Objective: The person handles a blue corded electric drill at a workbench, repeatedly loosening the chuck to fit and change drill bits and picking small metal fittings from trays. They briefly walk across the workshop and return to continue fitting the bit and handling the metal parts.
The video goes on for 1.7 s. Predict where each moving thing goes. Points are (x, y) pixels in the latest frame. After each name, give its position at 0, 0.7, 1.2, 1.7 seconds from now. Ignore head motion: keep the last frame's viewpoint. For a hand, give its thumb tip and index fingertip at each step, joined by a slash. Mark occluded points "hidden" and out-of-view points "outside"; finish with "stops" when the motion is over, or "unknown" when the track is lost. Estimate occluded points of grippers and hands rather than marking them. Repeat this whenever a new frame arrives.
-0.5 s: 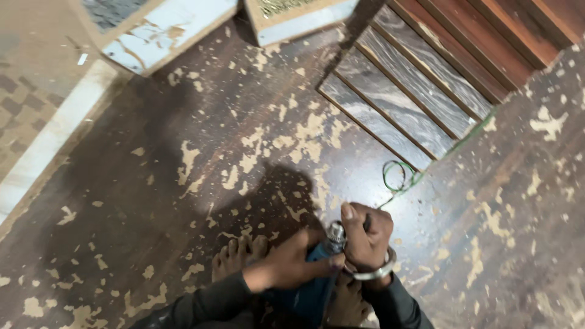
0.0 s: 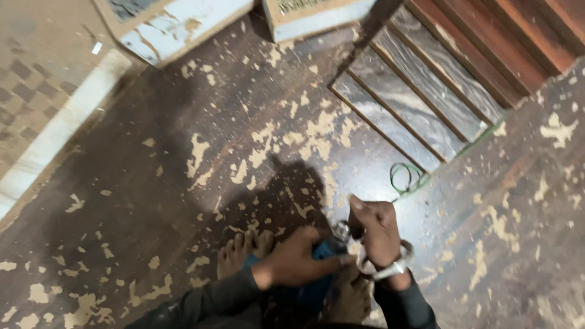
blue corded electric drill: (315, 272) (307, 279) (301, 254) (268, 175)
metal chuck key: hidden (349, 235) (334, 201) (331, 153)
left hand: (348, 260)/(338, 260) (338, 274)/(341, 267) (327, 240)/(324, 240) (326, 175)/(314, 147)
right hand: (353, 200)/(360, 230) (352, 207)/(355, 230) (358, 203)/(344, 197) (349, 194)/(340, 198)

